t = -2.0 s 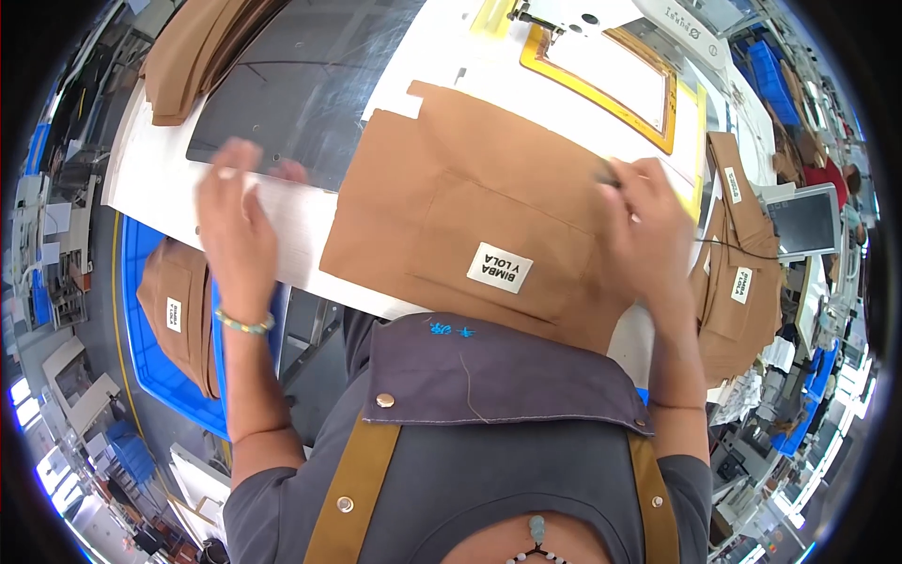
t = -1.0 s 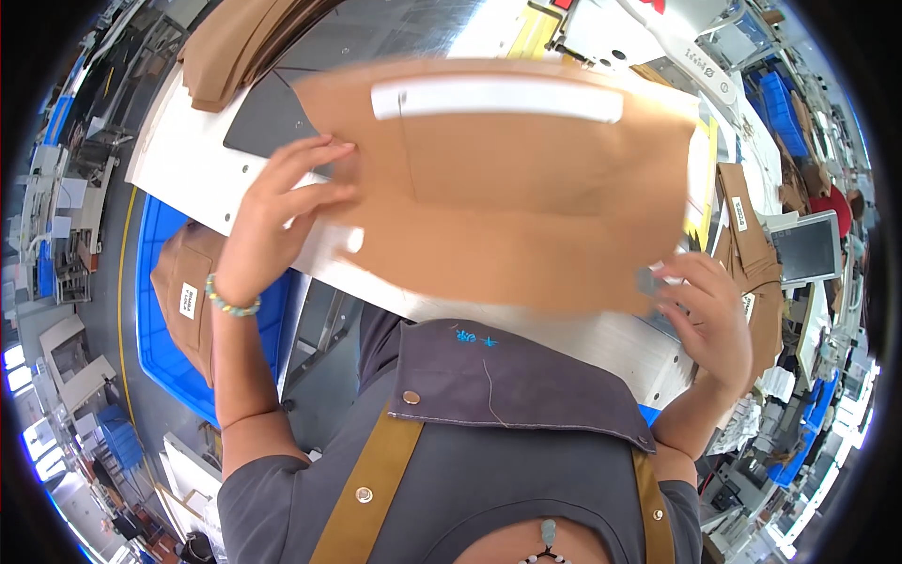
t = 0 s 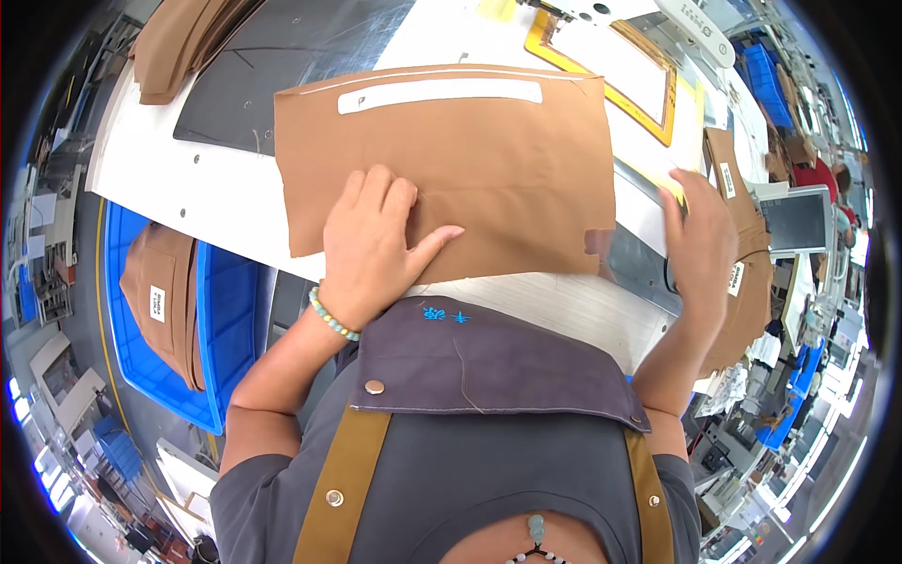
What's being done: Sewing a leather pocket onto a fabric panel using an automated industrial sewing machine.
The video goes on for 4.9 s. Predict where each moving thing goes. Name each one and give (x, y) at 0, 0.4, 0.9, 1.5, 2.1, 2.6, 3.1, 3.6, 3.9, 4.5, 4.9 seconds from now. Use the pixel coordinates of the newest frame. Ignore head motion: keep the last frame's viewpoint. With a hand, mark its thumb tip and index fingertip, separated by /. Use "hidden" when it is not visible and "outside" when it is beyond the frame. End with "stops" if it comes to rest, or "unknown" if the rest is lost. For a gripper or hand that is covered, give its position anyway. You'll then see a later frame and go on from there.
brown fabric panel with sewn pocket: (448, 172) (453, 172) (466, 179) (462, 177) (467, 189) (474, 113) (446, 183) (464, 166) (466, 179) (456, 177) (445, 175)
white backing strip: (440, 90) (440, 90) (440, 90) (440, 90) (440, 90) (459, 16) (579, 225) (579, 225) (579, 225) (678, 114) (629, 156)
thread snips on a black cord: (697, 231) (701, 223) (493, 236) (469, 216) (690, 238) stops
left hand: (436, 221)/(410, 204) (435, 214)/(429, 214) (455, 244)/(455, 240) (454, 251)/(455, 249) (206, 184)/(191, 139) (251, 68)/(258, 52) (283, 219)/(315, 201) (367, 161)/(367, 114) (368, 152)/(383, 108) (376, 148)/(348, 87) (356, 111)/(337, 122)
right hand: (667, 198)/(674, 179) (704, 220)/(701, 203) (484, 247)/(496, 231) (460, 226)/(482, 222) (694, 202)/(702, 200) (661, 132)/(667, 112) (668, 244)/(643, 225) (545, 214)/(526, 175) (618, 230)/(634, 206) (680, 158)/(667, 151) (508, 200)/(484, 163)

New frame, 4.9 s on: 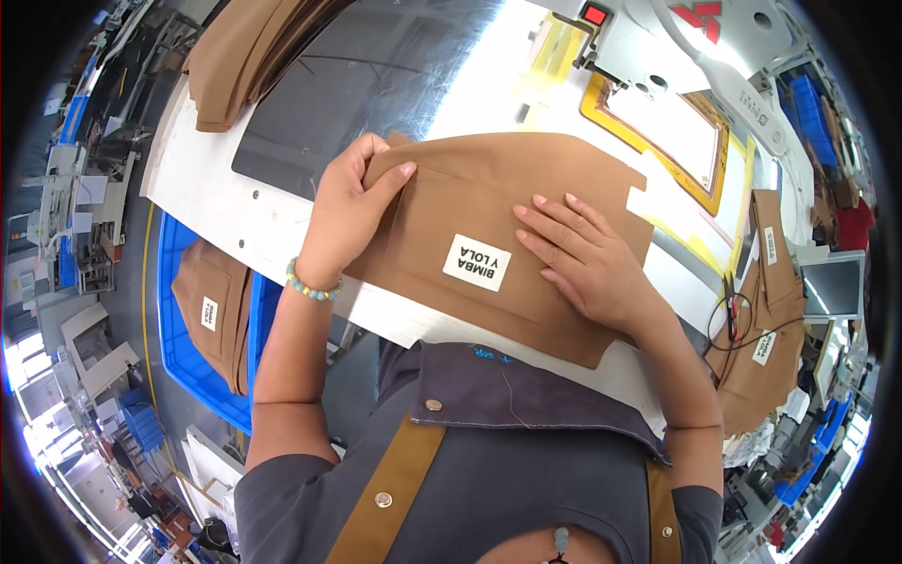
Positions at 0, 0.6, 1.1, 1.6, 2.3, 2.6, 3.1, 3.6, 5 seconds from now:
brown fabric panel with sewn pocket: (496, 237) (493, 236) (485, 225) (208, 274) stops
white backing strip: (679, 226) (679, 226) (679, 226) (657, 201) (623, 169) (617, 168) (622, 182) (616, 201) (608, 208)
left hand: (414, 169)/(395, 177) (416, 153)/(395, 144) (400, 119)/(392, 98) (152, 333)/(142, 339) (219, 184)/(217, 169) (567, 179)/(586, 149) (581, 208)/(611, 184) (570, 192)/(604, 194) (585, 192)/(587, 185)

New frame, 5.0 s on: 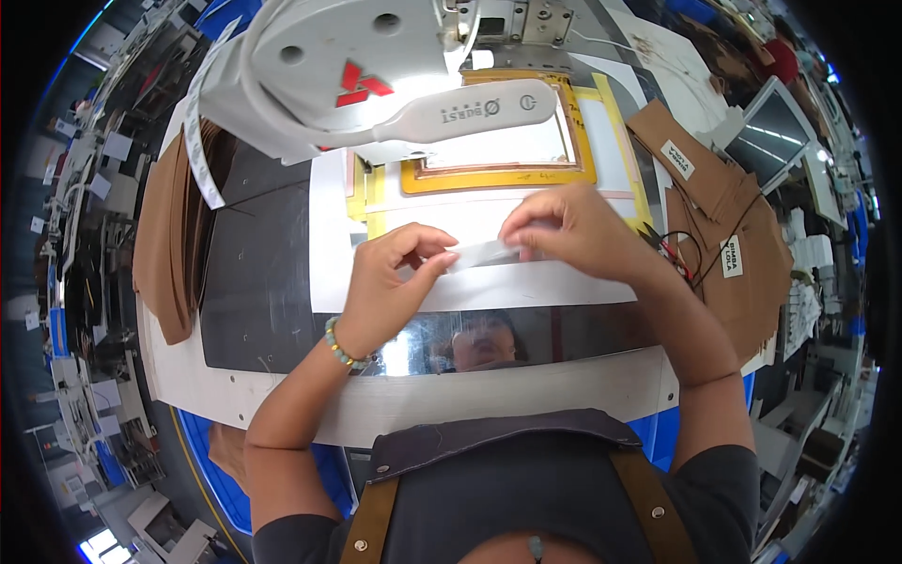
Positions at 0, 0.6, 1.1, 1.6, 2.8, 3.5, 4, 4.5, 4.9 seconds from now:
white backing strip: (483, 254) (441, 168) (501, 155) (505, 151) (484, 153) (478, 154) (490, 150) stops
left hand: (448, 259)/(448, 251) (423, 241)/(393, 185) (418, 227)/(399, 184) (414, 225)/(399, 183) (425, 224)/(403, 180) stops
right hand: (517, 239)/(510, 234) (449, 159)/(453, 152) (544, 146)/(543, 144) (565, 160)/(559, 163) (528, 148)/(527, 141) (479, 151)/(492, 151) (535, 140)/(538, 139) (570, 156)/(567, 160) (572, 156)/(570, 164)

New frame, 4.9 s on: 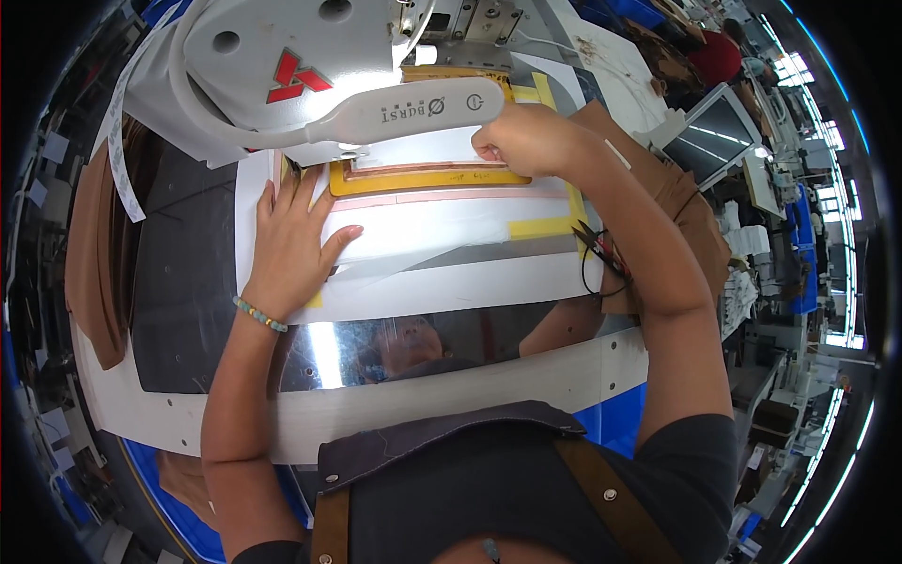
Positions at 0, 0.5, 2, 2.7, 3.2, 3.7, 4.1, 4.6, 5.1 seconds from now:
plain brown fabric panel: hidden hidden (102, 229) (206, 230) (221, 206) (329, 173) (431, 135) (441, 141) (422, 142)
left hand: (356, 225)/(329, 183) (356, 227)/(332, 183) (99, 209)/(98, 206) (241, 295)/(240, 278) (164, 318)/(163, 295) (212, 248)/(215, 226) (290, 199)/(298, 179) (296, 232)/(297, 192) (307, 233)/(303, 191)
right hand: (507, 155)/(504, 163) (510, 154)/(507, 161) (504, 154)/(491, 150) (332, 256)/(318, 247) (331, 233)/(329, 234) (467, 211)/(469, 212) (557, 192)/(558, 192) (541, 216)/(549, 181) (549, 215)/(551, 180)

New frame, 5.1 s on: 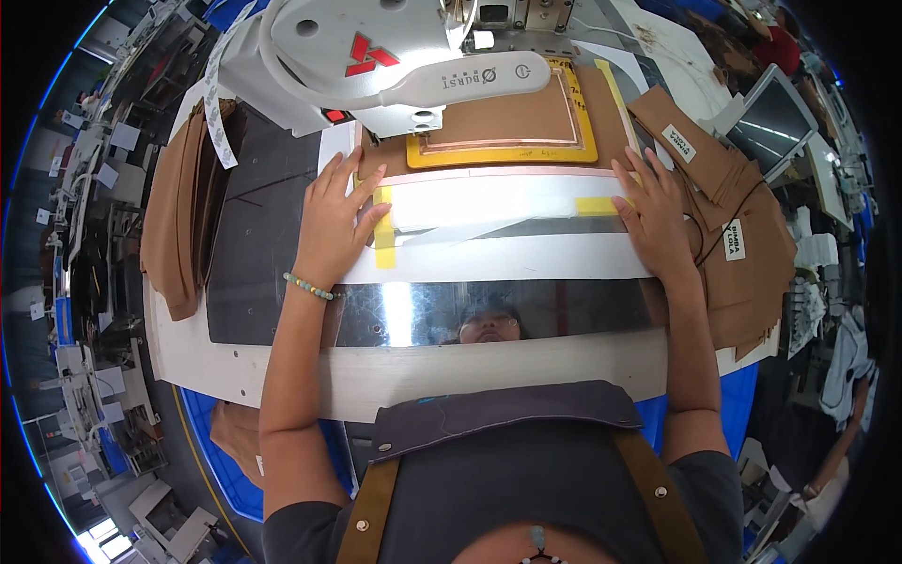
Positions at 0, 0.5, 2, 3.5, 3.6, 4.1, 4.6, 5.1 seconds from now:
plain brown fabric panel: (493, 124) (495, 127) (599, 125) stops
brown pocket piece with white label: (679, 142) (679, 142) (572, 126) (504, 112) (501, 110) (500, 108) stops
left hand: (385, 205)/(382, 167) (372, 205)/(372, 173) (380, 193)/(384, 172) (397, 126)/(403, 110) (396, 126)/(401, 110) (388, 135)/(385, 116) (383, 141)/(382, 117) (387, 135)/(392, 106)
right hand: (617, 198)/(619, 165) (613, 200)/(615, 166) (575, 122)/(564, 111) (460, 127)/(447, 124) (457, 132)/(441, 132) (458, 142)/(423, 150) stops

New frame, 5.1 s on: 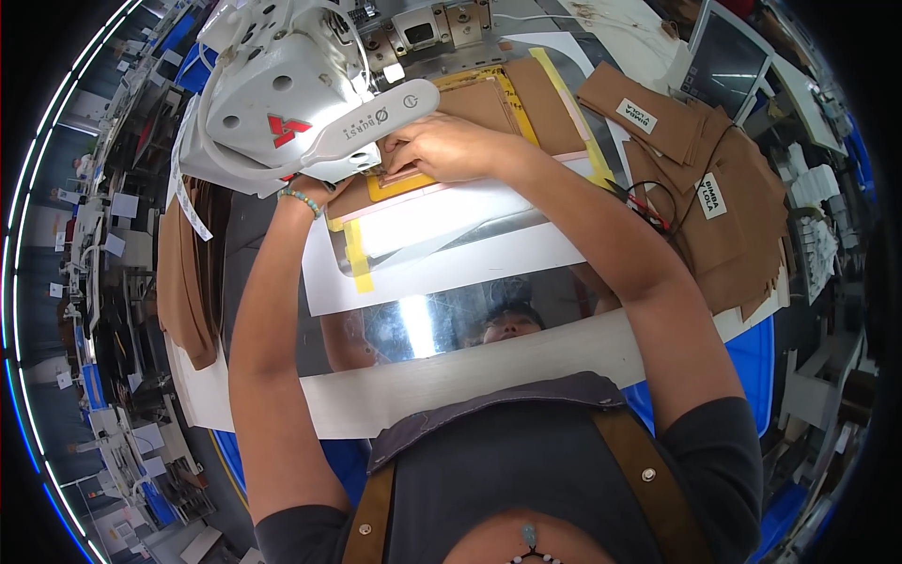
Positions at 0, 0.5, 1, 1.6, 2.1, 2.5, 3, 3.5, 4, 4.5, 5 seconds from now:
brown pocket piece with white label: (458, 116) (453, 116) (444, 149) (454, 182) (460, 191) (462, 188) (464, 191) (463, 188) (457, 189) (432, 197) (395, 207)
left hand: (358, 170)/(358, 142) (359, 164)/(357, 140) (344, 172)/(342, 153) (330, 203)/(337, 194) (397, 227)/(403, 205) (418, 223)/(417, 185) (419, 225)/(422, 186) (426, 224)/(426, 186) stops
right hand: (414, 161)/(389, 176) (411, 160)/(388, 171) (412, 146)/(387, 146) (422, 181)/(395, 181) (499, 171)/(481, 158) (544, 172)/(518, 144) (532, 176)/(511, 154) (537, 170)/(515, 149) (532, 173)/(505, 152) (503, 178)/(479, 161) (465, 189)/(450, 176)

